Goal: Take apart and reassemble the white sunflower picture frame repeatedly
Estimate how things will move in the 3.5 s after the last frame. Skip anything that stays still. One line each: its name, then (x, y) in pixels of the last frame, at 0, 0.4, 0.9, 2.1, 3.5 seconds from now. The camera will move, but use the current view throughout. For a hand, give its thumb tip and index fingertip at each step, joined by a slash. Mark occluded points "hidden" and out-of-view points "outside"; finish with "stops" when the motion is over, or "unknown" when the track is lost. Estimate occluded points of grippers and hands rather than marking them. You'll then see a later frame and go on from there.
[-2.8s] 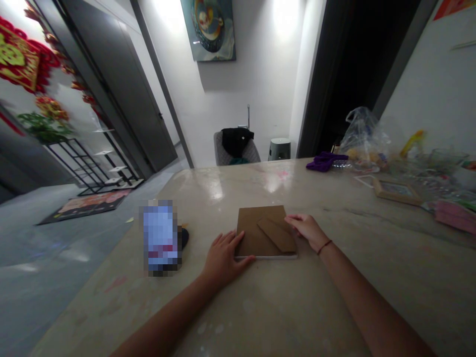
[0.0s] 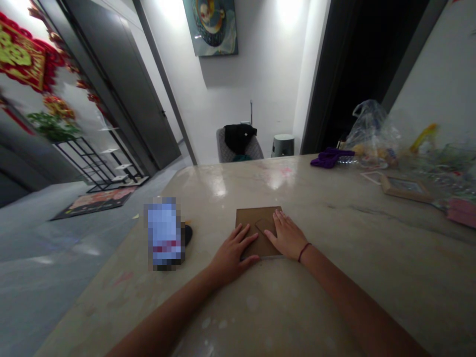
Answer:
brown backing board with stand: (260, 231) (261, 231) (261, 229) (255, 201) (260, 217)
white picture frame: (265, 257) (265, 256) (265, 255) (255, 216) (262, 238)
left hand: (259, 259)/(258, 235) (258, 259)/(258, 234) (256, 258)/(264, 240) (221, 227)/(221, 207) (245, 240)/(239, 234)
right hand: (266, 231)/(273, 214) (266, 232)/(270, 216) (263, 248)/(269, 218) (295, 219)/(291, 197) (280, 221)/(278, 215)

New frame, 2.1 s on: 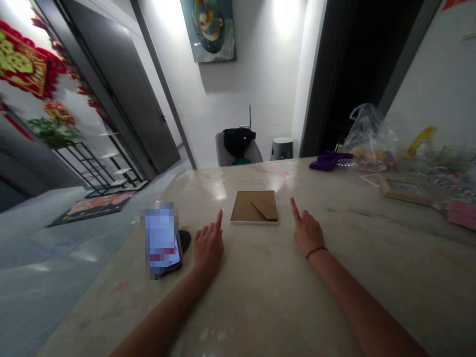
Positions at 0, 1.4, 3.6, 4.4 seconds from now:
brown backing board with stand: (254, 205) (259, 221) hidden hidden
white picture frame: (254, 221) (261, 243) (254, 221) (254, 219)
left hand: (220, 232)/(220, 212) (244, 246)/(238, 239) (218, 226)/(224, 238) unknown
right hand: (295, 223)/(290, 201) (279, 226)/(278, 220) (293, 212)/(291, 230) (280, 231)/(280, 230)

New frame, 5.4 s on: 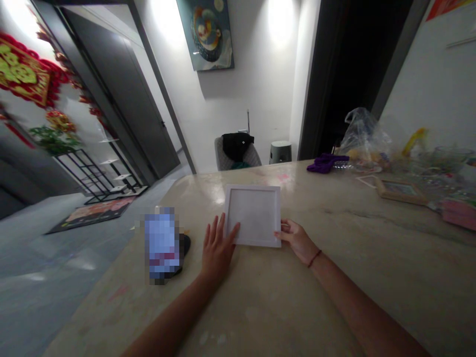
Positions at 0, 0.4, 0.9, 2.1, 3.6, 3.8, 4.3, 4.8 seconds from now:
brown backing board with stand: hidden hidden (263, 238) (244, 225) (267, 232) stops
white picture frame: (254, 215) (253, 215) (260, 220) (250, 258) (269, 256) stops
left hand: (232, 242)/(239, 226) (232, 243)/(239, 233) (237, 245)/(241, 237) (261, 271)/(259, 247) (255, 261)/(249, 246) (252, 265)/(248, 250) (253, 268)/(250, 248) (253, 269)/(250, 250)
right hand: (274, 234)/(276, 224) (279, 226)/(271, 220) (269, 230)/(265, 223) (266, 231)/(265, 224) (272, 234)/(269, 224) stops

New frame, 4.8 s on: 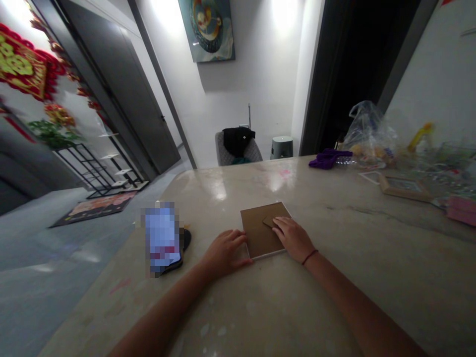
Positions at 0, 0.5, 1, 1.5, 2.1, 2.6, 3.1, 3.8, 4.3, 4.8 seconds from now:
brown backing board with stand: (266, 228) (266, 229) (266, 222) (264, 227) (264, 228) (262, 229) (261, 229) (249, 229) (240, 229) (236, 231)
white picture frame: (267, 254) (268, 253) (269, 252) (266, 253) (272, 252) (288, 230) (293, 226) (291, 223) stops
sunflower print: hidden hidden (258, 249) hidden hidden (292, 223) (294, 224) (291, 223) stops
left hand: (252, 263)/(250, 244) (251, 262)/(250, 242) (249, 255)/(250, 243) (243, 235)/(240, 240) (242, 237)/(238, 244) (240, 237)/(235, 246) (239, 237)/(235, 246) (226, 235)/(224, 243) (216, 236)/(214, 244) (217, 236)/(211, 239)
right hand: (274, 228)/(269, 222) (275, 227)/(270, 223) (277, 222)/(273, 216) (269, 228)/(266, 221) (290, 221)/(289, 225) (302, 218)/(300, 225) (310, 217)/(307, 222) (315, 216)/(311, 218) stops

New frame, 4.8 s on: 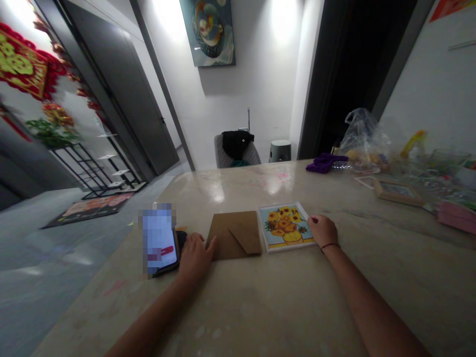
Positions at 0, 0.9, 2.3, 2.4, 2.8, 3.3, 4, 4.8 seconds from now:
brown backing board with stand: (234, 234) (212, 238) stops
white picture frame: (286, 227) (265, 229) (263, 229) (263, 229) (264, 229) (267, 234) stops
sunflower print: (286, 226) (265, 228) (262, 225) (262, 225) (262, 227) (261, 222) (265, 219) (264, 204)
left hand: (215, 238)/(208, 242) (246, 259)/(250, 243) (246, 260)/(251, 243) unknown
right hand: (310, 219)/(307, 222) (286, 222)/(286, 219) (270, 230)/(278, 226) (270, 229)/(277, 230) (269, 244)/(276, 223) (279, 224)/(281, 208) (280, 220)/(281, 218) (289, 212)/(290, 210)

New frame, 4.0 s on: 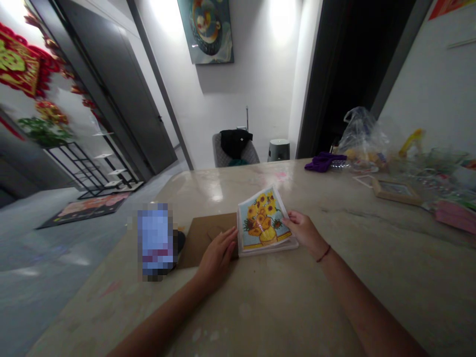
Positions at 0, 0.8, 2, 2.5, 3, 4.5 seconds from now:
sunflower print: (263, 219) (263, 204) (267, 191) (260, 205) (263, 206) (262, 226)
left hand: (234, 244)/(239, 231) (242, 221)/(240, 221) (248, 223)/(252, 225) (248, 225)/(248, 226) (241, 222)/(241, 223) (254, 239)/(249, 223)
right hand: (279, 220)/(280, 218) (288, 212)/(289, 210) (280, 214)/(276, 214) (280, 216)/(279, 212) (289, 214)/(289, 214) (277, 232)/(278, 217)

